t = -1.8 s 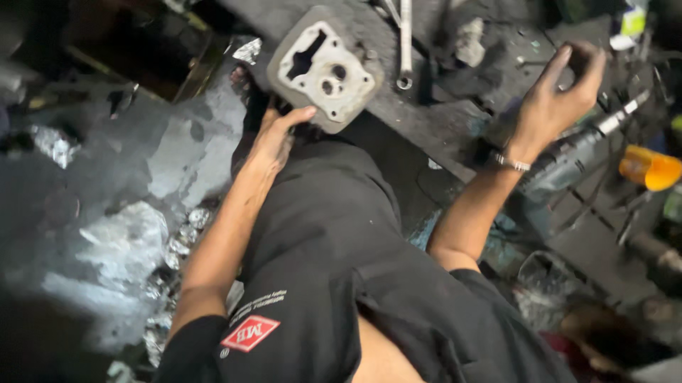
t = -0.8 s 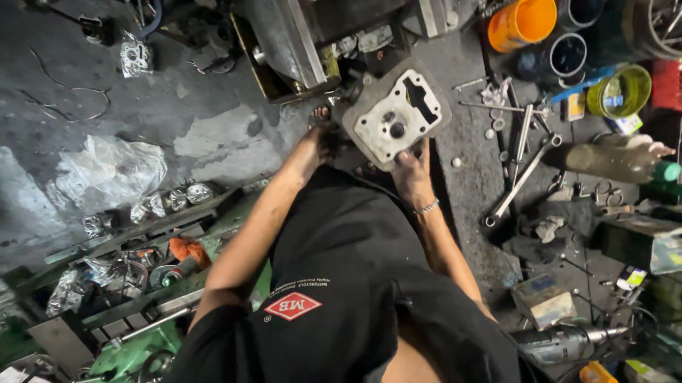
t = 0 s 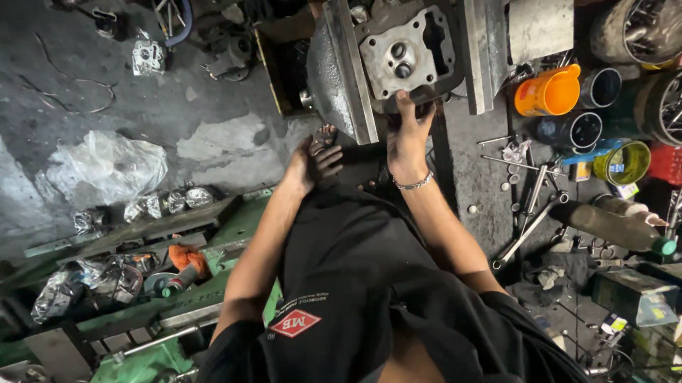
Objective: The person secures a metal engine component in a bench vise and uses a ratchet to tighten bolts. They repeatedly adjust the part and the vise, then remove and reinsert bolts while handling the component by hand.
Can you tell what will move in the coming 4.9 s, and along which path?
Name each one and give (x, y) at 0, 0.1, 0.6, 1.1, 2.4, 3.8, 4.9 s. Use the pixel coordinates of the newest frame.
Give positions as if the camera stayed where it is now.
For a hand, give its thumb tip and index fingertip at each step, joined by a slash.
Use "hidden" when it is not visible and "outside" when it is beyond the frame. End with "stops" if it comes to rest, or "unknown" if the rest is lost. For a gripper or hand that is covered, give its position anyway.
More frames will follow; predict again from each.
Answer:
steel T-handle tool: (535, 191) (535, 191) (535, 191) (535, 191) (535, 191) (537, 187) (492, 191)
left hand: (308, 135)/(328, 140) (310, 125)/(332, 134) (261, 1)/(285, 7) (352, 174)/(345, 162) outside outside (518, 185)/(524, 197)
right hand: (402, 95)/(420, 83) (401, 98)/(416, 89) (400, 97)/(416, 89) (400, 100)/(417, 90) (395, 115)/(416, 105) (541, 203)/(553, 205) (559, 278)/(615, 292)

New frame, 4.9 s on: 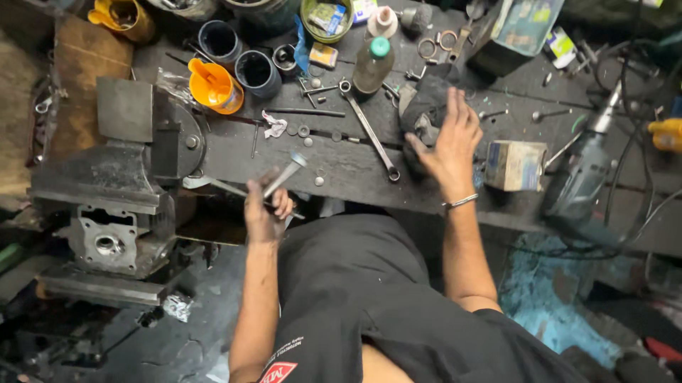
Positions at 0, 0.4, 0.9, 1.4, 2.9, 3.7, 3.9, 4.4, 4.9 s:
steel T-handle tool: (277, 181) (309, 209) (306, 275) (293, 264) (316, 334) (319, 291) (316, 279) (317, 236) (189, 201)
dark and grey dirty rag: (426, 115) (429, 121) (324, 250) (318, 242) (397, 136) stops
left hand: (249, 182)/(276, 169) (314, 215)/(305, 201) (305, 283)/(305, 269) (299, 269)/(301, 264) (286, 346)/(293, 338) (289, 298)/(297, 293) (288, 283)/(295, 279) (292, 229)/(297, 235) (199, 219)/(205, 191)
right hand: (409, 141)/(441, 96) (425, 130)/(428, 98) (332, 269)/(316, 235) (329, 256)/(323, 243) (345, 325)/(341, 315) (345, 293)/(338, 288) (345, 288)/(333, 277) (349, 244)/(355, 240) (380, 200)/(380, 192)

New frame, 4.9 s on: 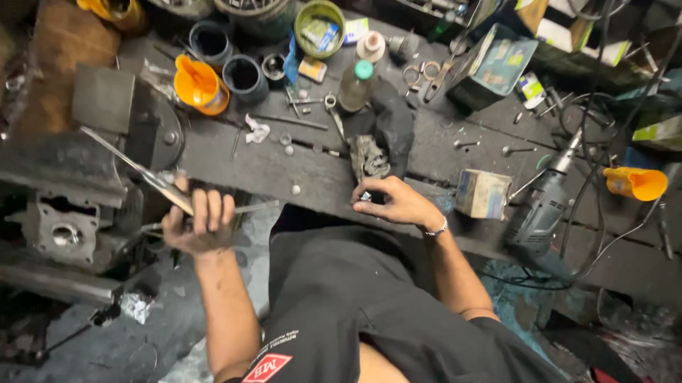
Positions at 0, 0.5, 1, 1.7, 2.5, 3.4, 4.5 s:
steel T-handle tool: (165, 189) (258, 163) (270, 152) (273, 151) (274, 149) stops
left hand: (174, 207)/(183, 180) (258, 170)/(254, 151) (268, 160)/(265, 143) (268, 157)/(268, 142) (268, 155)/(268, 141) stops
right hand: (357, 208)/(358, 200) (427, 59)/(435, 48) outside outside outside outside (412, 108)/(399, 103)

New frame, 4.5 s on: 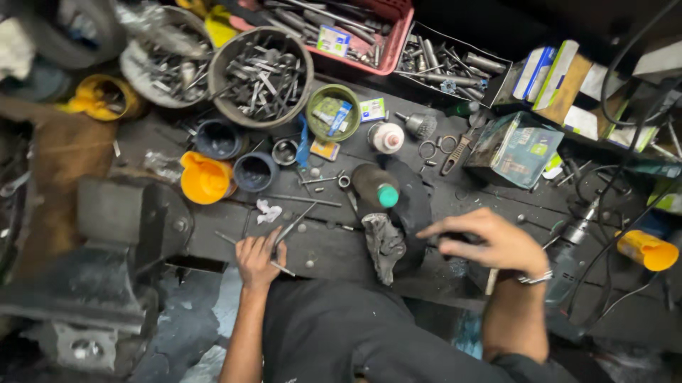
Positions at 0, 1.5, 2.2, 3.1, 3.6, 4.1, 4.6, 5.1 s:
steel T-handle tool: (285, 232) outside outside outside outside outside outside outside
left hand: (280, 239)/(278, 225) outside outside outside outside outside outside outside
right hand: (441, 246)/(425, 233) outside outside outside outside outside outside outside

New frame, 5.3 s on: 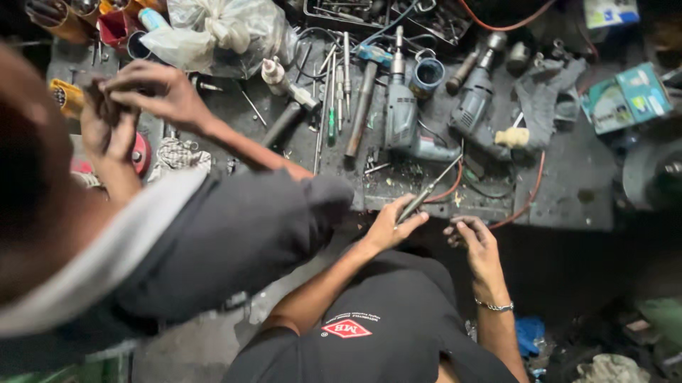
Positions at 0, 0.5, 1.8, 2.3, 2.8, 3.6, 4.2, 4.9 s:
steel T-handle tool: (416, 202) (360, 160) (348, 166) (352, 160) (356, 166) (363, 181) (361, 171) (358, 162)
left hand: (424, 218)/(419, 210) (359, 171)/(356, 154) (348, 174)/(343, 161) (349, 171)/(345, 157) (355, 174)/(349, 161) (361, 194)/(354, 179) (359, 183)/(351, 168) (357, 174)/(349, 164)
right hand: (459, 226)/(453, 224) (474, 170)/(466, 171) (430, 134)/(425, 139) (397, 151)/(409, 114) (393, 155)/(411, 124) (396, 175)/(420, 143) (365, 12)/(365, 7) outside

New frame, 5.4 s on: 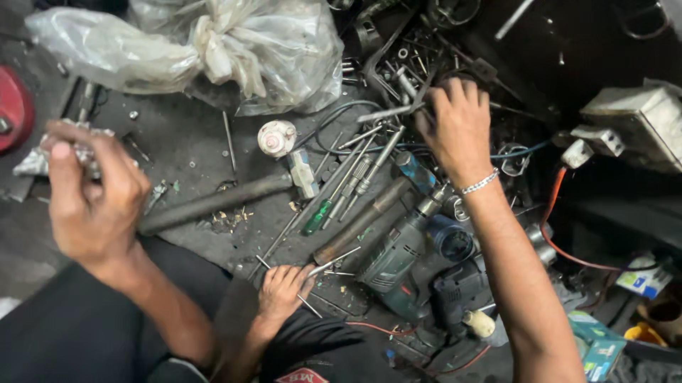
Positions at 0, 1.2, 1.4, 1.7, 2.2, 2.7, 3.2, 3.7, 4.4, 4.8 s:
steel T-handle tool: (319, 269) (318, 272) (319, 270) (319, 270) (320, 271) (320, 270) (319, 272) (318, 270) (309, 272) (298, 296)
left hand: (310, 279)/(309, 264) (313, 278)/(314, 264) (313, 277)/(312, 264) (313, 278)/(312, 264) (313, 279)/(313, 265) (314, 279)/(313, 265) (313, 280)/(311, 266) (312, 278)/(312, 265) (312, 278)/(308, 265) (308, 290)/(305, 285)
right hand: (421, 116)/(430, 94) (418, 131)/(450, 124) (428, 117)/(447, 109) (415, 160)/(439, 120) (411, 165)/(427, 131) (446, 138)/(443, 116) (445, 128)/(448, 117) (488, 119)/(494, 108) (426, 345)/(423, 320) outside/(405, 376)

